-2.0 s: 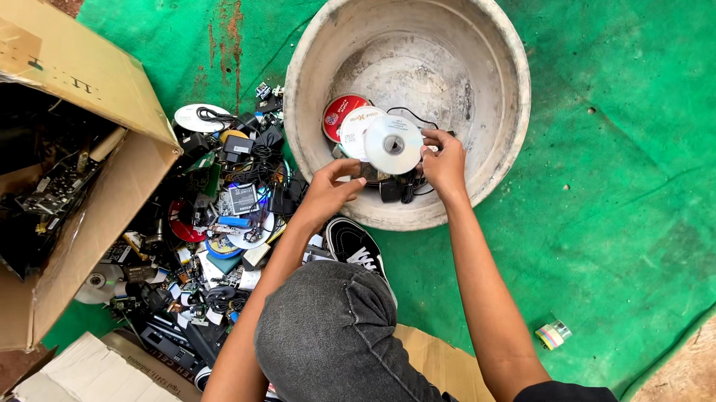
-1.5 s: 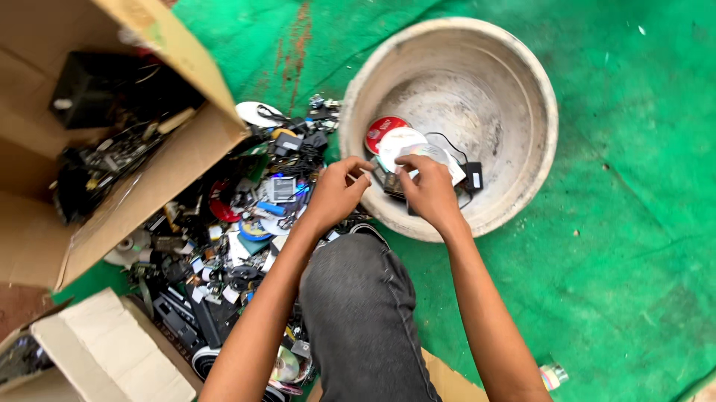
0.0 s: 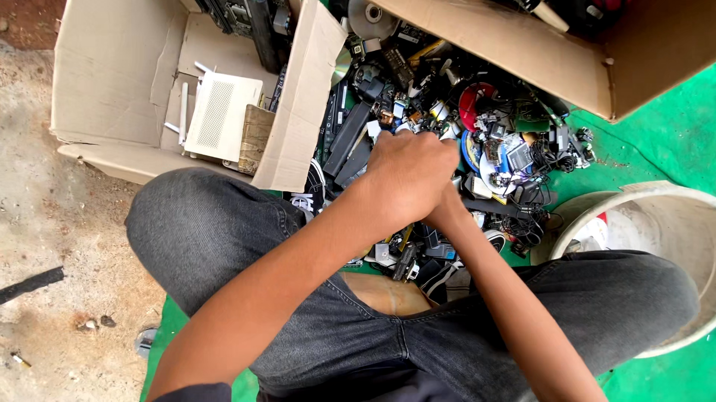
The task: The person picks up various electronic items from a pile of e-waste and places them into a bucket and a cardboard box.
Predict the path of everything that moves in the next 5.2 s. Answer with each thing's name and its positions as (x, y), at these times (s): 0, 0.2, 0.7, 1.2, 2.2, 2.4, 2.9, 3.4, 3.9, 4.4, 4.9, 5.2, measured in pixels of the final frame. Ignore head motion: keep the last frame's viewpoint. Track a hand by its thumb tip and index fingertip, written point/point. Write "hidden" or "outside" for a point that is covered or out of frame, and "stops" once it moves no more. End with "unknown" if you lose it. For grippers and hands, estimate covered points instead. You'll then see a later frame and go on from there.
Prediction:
laptop hard drive with green circuit board: hidden hidden hidden (499, 166) (546, 173) (559, 160) (569, 148) (405, 90) (237, 104) (243, 133) (241, 141) (243, 146)
left hand: (435, 169)/(439, 159) (364, 160)/(363, 167) (394, 176)/(398, 158) (441, 229)/(476, 98) (557, 239)/(582, 88) (542, 144)/(542, 92) (568, 188)/(579, 105) (363, 98)/(385, 57) (222, 129)/(225, 111) (231, 159)/(234, 152) (224, 154)/(233, 154) (234, 107)/(253, 102)
right hand: (424, 197)/(427, 184) (394, 199)/(396, 182) (371, 198)/(377, 169) (481, 232)/(540, 102) (536, 236)/(559, 145) (621, 193)/(549, 192) (633, 149)/(571, 156) (448, 88)/(423, 92) (242, 87)/(244, 79) (265, 116)/(265, 102) (255, 108)/(260, 102) (334, 138)/(331, 133)

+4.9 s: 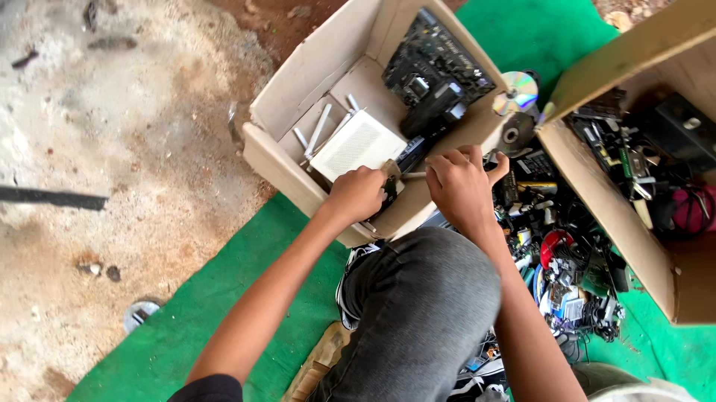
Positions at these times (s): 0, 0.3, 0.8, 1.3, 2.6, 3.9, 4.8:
white-labelled DVD: hidden hidden hidden hidden (550, 307) outside outside
left hand: (376, 191)/(378, 193) (507, 200)/(513, 199) (644, 384)/(651, 361) (545, 347)/(550, 309) (553, 336)/(551, 306) outside outside
right hand: (430, 171)/(431, 166) (524, 245)/(520, 239) (603, 341)/(592, 344) (454, 293)/(458, 292) (565, 306)/(579, 291) outside outside

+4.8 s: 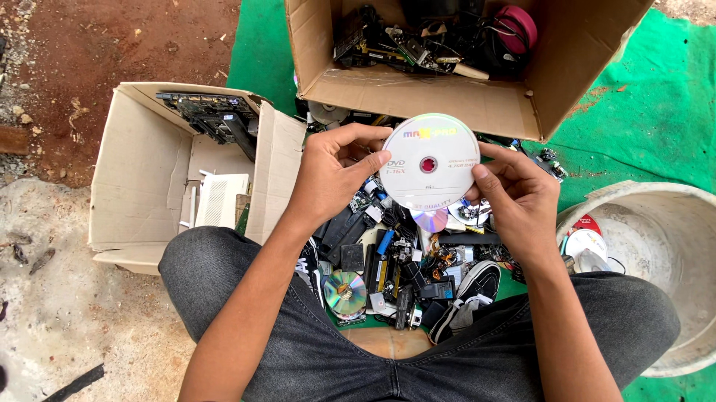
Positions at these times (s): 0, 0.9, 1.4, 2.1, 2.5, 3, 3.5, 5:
white-labelled DVD: (428, 163) (193, 175) (223, 209) (238, 197) (205, 179) hidden hidden hidden
left hand: (388, 153)/(391, 132) (161, 182)/(161, 167) (200, 217)/(204, 198) (223, 210)/(229, 198) (216, 187)/(219, 181) (348, 197)/(364, 179) (405, 193)/(413, 170) (336, 180)/(337, 163)
right hand: (478, 169)/(479, 145) (408, 200)/(396, 194) (366, 224)/(360, 225) (344, 237)/(340, 235) (338, 232)/(333, 225) (380, 206)/(371, 195) (415, 183)/(406, 174) (333, 247)/(337, 215)

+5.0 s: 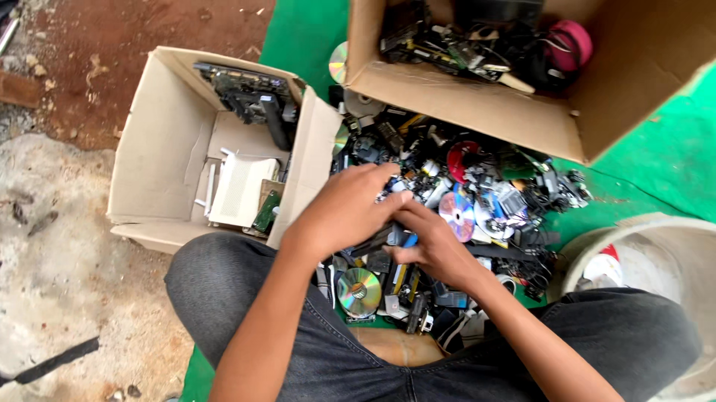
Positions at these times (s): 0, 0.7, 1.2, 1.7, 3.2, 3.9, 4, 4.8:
thick black laptop battery: (378, 237) (499, 232) (516, 240) (467, 184) (464, 184) (603, 211) (642, 226) (592, 295)
left hand: (405, 191)/(398, 171) (484, 262)/(489, 243) (516, 304)/(526, 236) (457, 208)/(447, 156) (458, 152)/(457, 163) (591, 205)/(567, 205) (632, 224)/(602, 219) (598, 284)/(604, 265)
right hand: (375, 255)/(382, 222) (618, 243)/(597, 253) (589, 262)/(611, 225) (554, 233)/(564, 173) (545, 181)/(507, 241) outside/(690, 219) outside/(714, 240) (622, 323)/(617, 322)

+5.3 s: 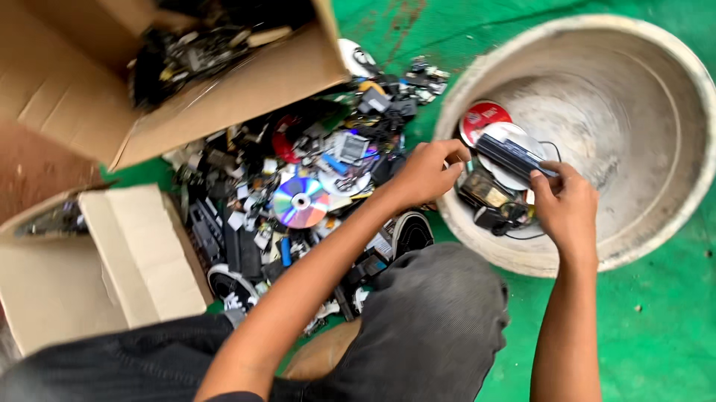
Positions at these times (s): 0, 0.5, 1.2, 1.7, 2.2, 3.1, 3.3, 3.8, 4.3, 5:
thick black laptop battery: (515, 162) (476, 171) (415, 186) (415, 186) (415, 186) hidden hidden hidden hidden hidden
long slim black laptop battery with white stickers: hidden hidden hidden (60, 298) (61, 260) outside outside outside outside outside
left hand: (459, 163)/(469, 163) (140, 250)/(165, 239) (128, 272)/(126, 258) (79, 289)/(76, 270) (134, 265)/(137, 246) (92, 297)/(80, 265) (65, 282)/(49, 251) (33, 276)/(4, 234) (26, 272)/outside (53, 264)/(29, 230)
right hand: (536, 174)/(537, 168) (227, 200)/(221, 172) (249, 245)/(250, 238) (257, 275)/(250, 266) (234, 268)/(232, 264) (169, 170)/(136, 145) (178, 161)/(165, 140) (170, 167)/(175, 166) (166, 178)/(170, 166) (213, 201)/(196, 156)

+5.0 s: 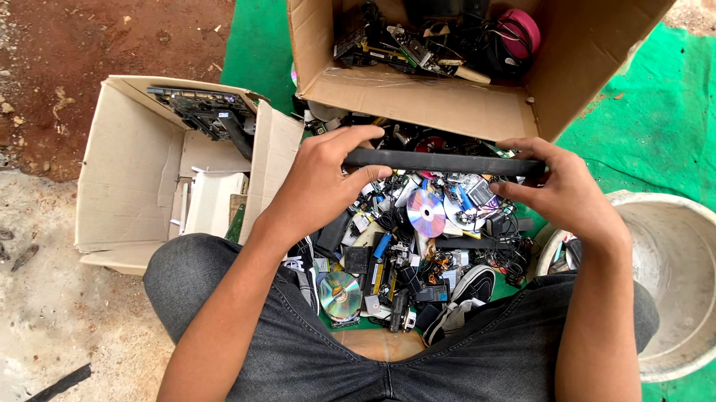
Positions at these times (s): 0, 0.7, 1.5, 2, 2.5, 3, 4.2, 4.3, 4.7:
long slim black laptop battery with white stickers: (443, 163) (433, 156) (434, 151) (272, 119) (179, 121) (181, 114) (217, 117) stops
left hand: (387, 171)/(382, 134) (376, 153)/(366, 120) (334, 164)/(356, 149) (221, 160)/(226, 139) (216, 138)/(196, 124) (211, 138)/(206, 135) (428, 230)/(426, 210) (431, 237)/(427, 205) (434, 240)/(432, 192)
right hand: (493, 191)/(495, 152) (491, 183)/(493, 156) (494, 158)/(518, 110) (354, 89)/(363, 67) (184, 108)/(173, 94) (193, 106)/(184, 91) (490, 212)/(479, 204) (497, 205)/(487, 200) (503, 200)/(493, 203)

